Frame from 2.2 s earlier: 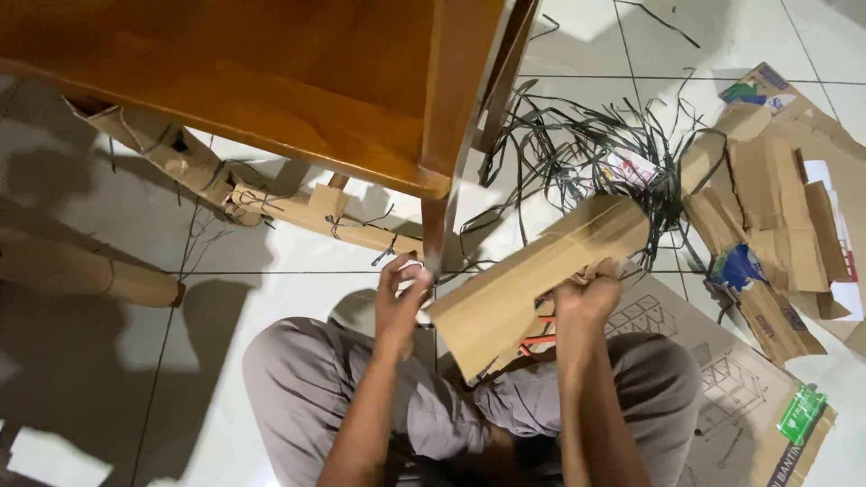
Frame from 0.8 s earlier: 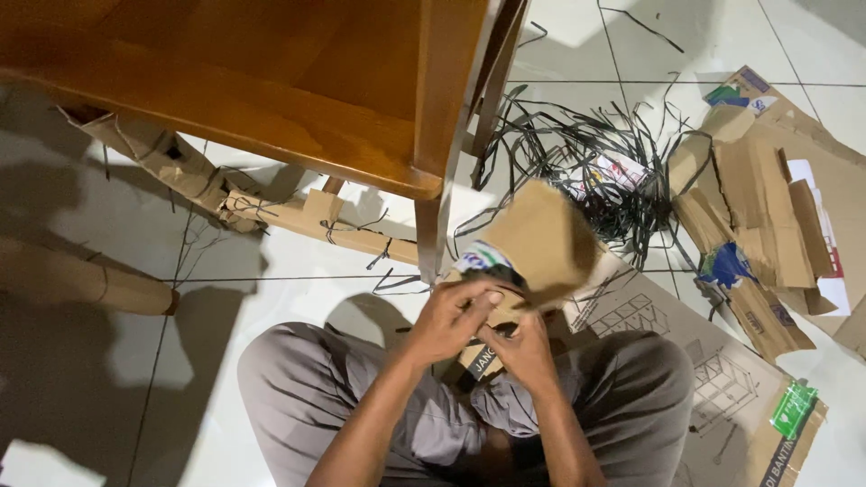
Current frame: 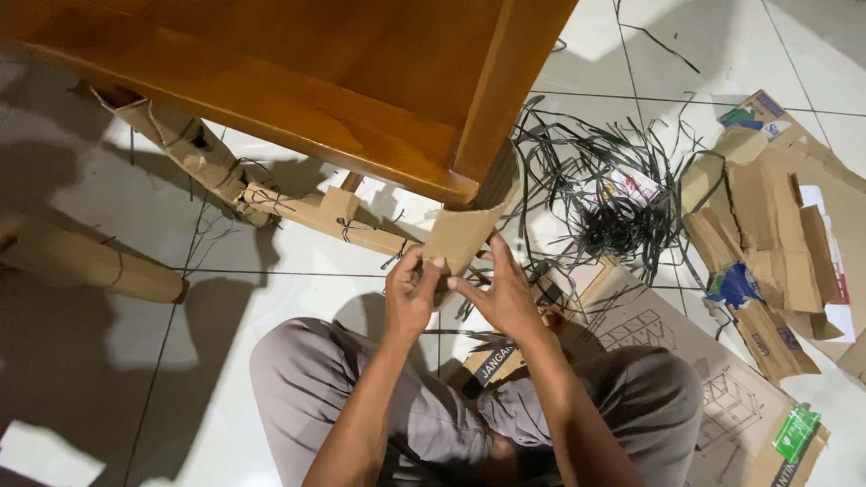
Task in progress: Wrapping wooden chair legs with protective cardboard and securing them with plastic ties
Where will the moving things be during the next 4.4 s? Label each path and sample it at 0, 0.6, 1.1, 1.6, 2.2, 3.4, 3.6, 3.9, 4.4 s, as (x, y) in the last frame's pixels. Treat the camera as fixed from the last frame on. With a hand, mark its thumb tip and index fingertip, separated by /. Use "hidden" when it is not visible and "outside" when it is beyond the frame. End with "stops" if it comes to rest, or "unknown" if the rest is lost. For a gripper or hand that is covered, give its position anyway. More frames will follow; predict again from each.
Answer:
brown cardboard piece: (471, 227) (445, 243) (441, 245) (444, 241) stops
left hand: (437, 259)/(443, 257) (429, 290)/(412, 282) (461, 277)/(432, 260) (450, 270)/(412, 253) (495, 258)/(434, 215) (465, 265)/(415, 235) (459, 256)/(415, 226) (480, 258)/(440, 212) (479, 253)/(459, 221)
right hand: (451, 283)/(489, 227) (445, 271)/(466, 235) (420, 269)/(446, 228) (427, 263)/(444, 227) (425, 252)/(438, 227) (436, 253)/(462, 220) (442, 254)/(456, 213) (434, 250)/(450, 226) (438, 265)/(441, 235)

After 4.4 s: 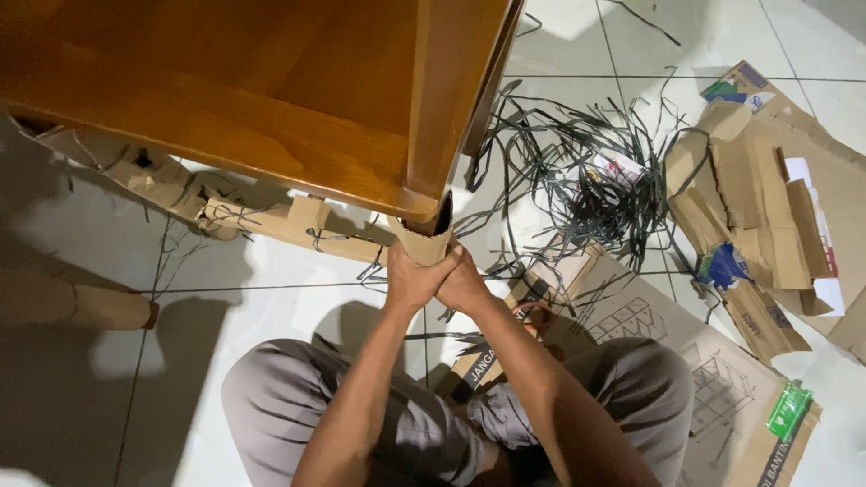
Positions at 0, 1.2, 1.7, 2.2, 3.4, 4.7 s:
small bunch of cut black ties: (455, 338) (455, 338) (455, 338) (455, 338) (466, 332) (495, 277)
left hand: (458, 258)/(435, 225) (461, 263)/(422, 226) (393, 268)/(351, 214) (457, 257)/(419, 228) (449, 251)/(438, 226) (445, 249)/(433, 223)
right hand: (417, 272)/(418, 239) (406, 272)/(390, 205) (405, 263)/(407, 210) (415, 254)/(409, 205) (486, 350)/(485, 329) (507, 276)/(504, 255)

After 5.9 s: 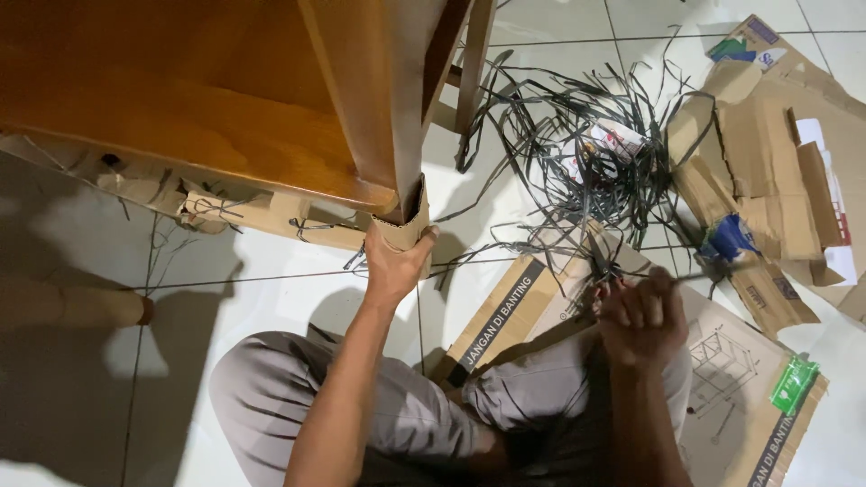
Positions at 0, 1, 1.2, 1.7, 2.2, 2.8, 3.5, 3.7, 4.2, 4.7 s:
brown cardboard piece: (406, 229) (415, 227) (421, 221) (431, 216) (424, 218) (412, 226) (382, 248) (411, 240) (393, 238) (387, 240)
black plastic tie: hidden hidden hidden hidden hidden (481, 231) (445, 215) (445, 217) (437, 215) (418, 243)
left hand: (432, 237)/(412, 209) (436, 239)/(428, 222) (436, 232)/(428, 218) (440, 230)/(428, 218) (439, 230)/(427, 216) (446, 237)/(430, 217) (349, 233)/(389, 171) (395, 206)/(405, 193) (358, 196)/(387, 178) (330, 214)/(361, 211)
right hand: (675, 276)/(666, 299) (554, 238)/(562, 228) (638, 226)/(648, 224) (559, 236)/(549, 231) (491, 281)/(490, 280) (488, 246)/(485, 231) (427, 187)/(423, 177) (432, 185)/(430, 173) (438, 188)/(434, 171) (425, 251)/(420, 243)

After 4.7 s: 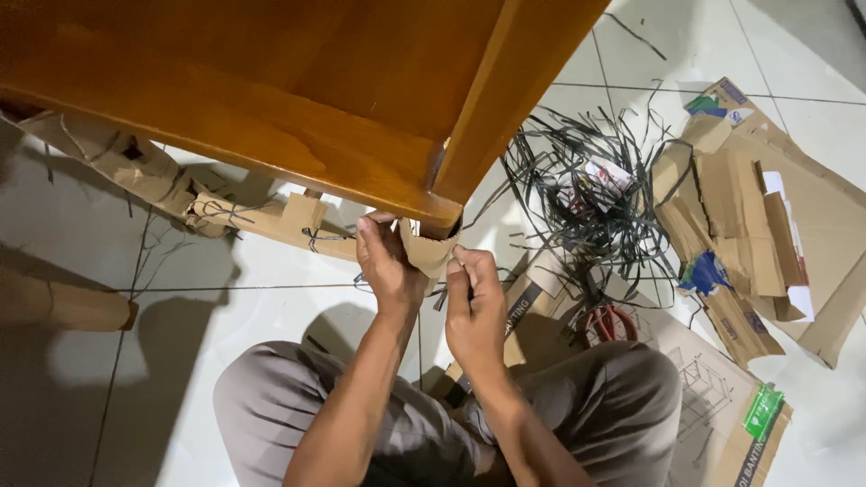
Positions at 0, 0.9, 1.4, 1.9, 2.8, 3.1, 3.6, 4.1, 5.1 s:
black plastic tie: (447, 257) (435, 264) (429, 269) (426, 277) (418, 270) (424, 278) stops
left hand: (359, 223)/(390, 222) (378, 268)/(407, 256) (405, 282)/(433, 277) (408, 284)/(437, 275) (432, 314)/(439, 304) (437, 306)/(415, 293) (419, 287)/(424, 289) (429, 290)/(431, 299) (421, 279)/(420, 278)
right hand: (456, 265)/(451, 257) (452, 273)/(442, 261) (440, 295)/(431, 276) (435, 330)/(423, 305) (422, 277)/(419, 269) (428, 271)/(419, 271) (435, 285)/(429, 284) (448, 294)/(425, 279) (443, 290)/(439, 294)

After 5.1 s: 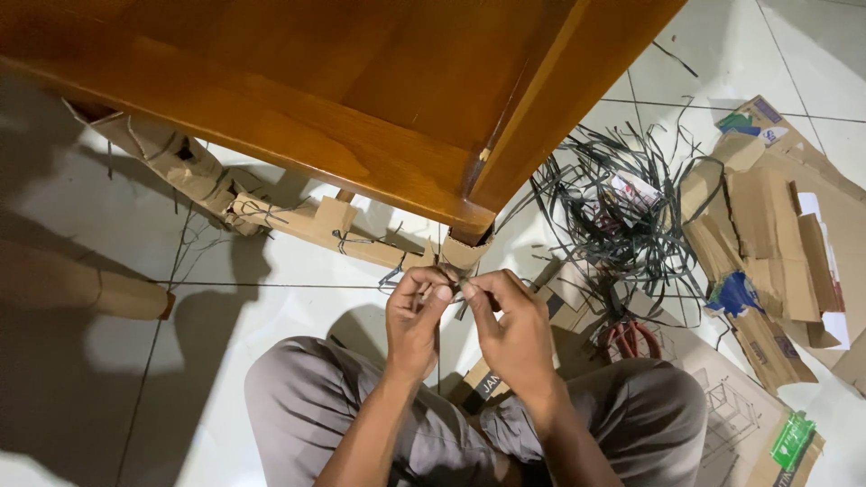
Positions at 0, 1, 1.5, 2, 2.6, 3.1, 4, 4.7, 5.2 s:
black plastic tie: (455, 280) (461, 281) (461, 275) (473, 267) (467, 255) (464, 262) (447, 271) (453, 266) (458, 268)
left hand: (448, 283)/(446, 282) (458, 291)/(449, 276) (423, 265)/(435, 268) (427, 268)/(446, 287) (420, 238)/(434, 263) (418, 239)/(432, 263) (413, 282)/(435, 298) (445, 272)/(452, 262) (445, 269)/(448, 264)
right hand: (469, 294)/(464, 298) (474, 289)/(467, 288) (501, 277)/(493, 275) (512, 271)/(493, 283) (510, 227)/(496, 232) (503, 239)/(493, 251) (459, 283)/(454, 267) (464, 270)/(453, 269) (460, 274)/(469, 279)

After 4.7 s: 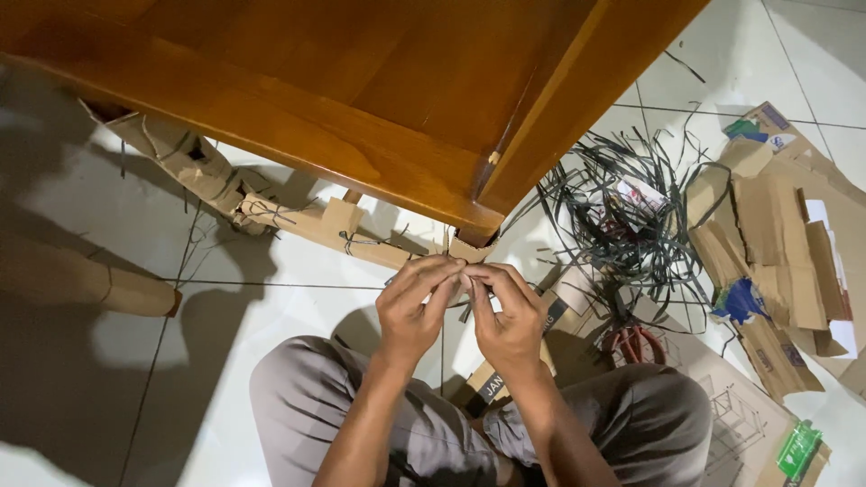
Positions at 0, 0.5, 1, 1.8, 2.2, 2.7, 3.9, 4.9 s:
brown cardboard piece: (468, 252) (468, 252) (468, 252) (468, 252) (468, 252) (468, 252) (457, 270) (454, 263)
left hand: (454, 273)/(461, 264) (453, 270)/(457, 266) (449, 271)/(457, 266) (456, 279)/(456, 270) (450, 266)/(456, 264) (450, 266)/(450, 257) (453, 311)/(424, 283) (480, 286)/(427, 268)
right hand: (473, 271)/(462, 271) (468, 276)/(477, 281) (467, 273)/(460, 273) (472, 278)/(464, 273) (469, 277)/(462, 272) (480, 298)/(480, 289) (476, 302)/(486, 270) (547, 297)/(545, 298)

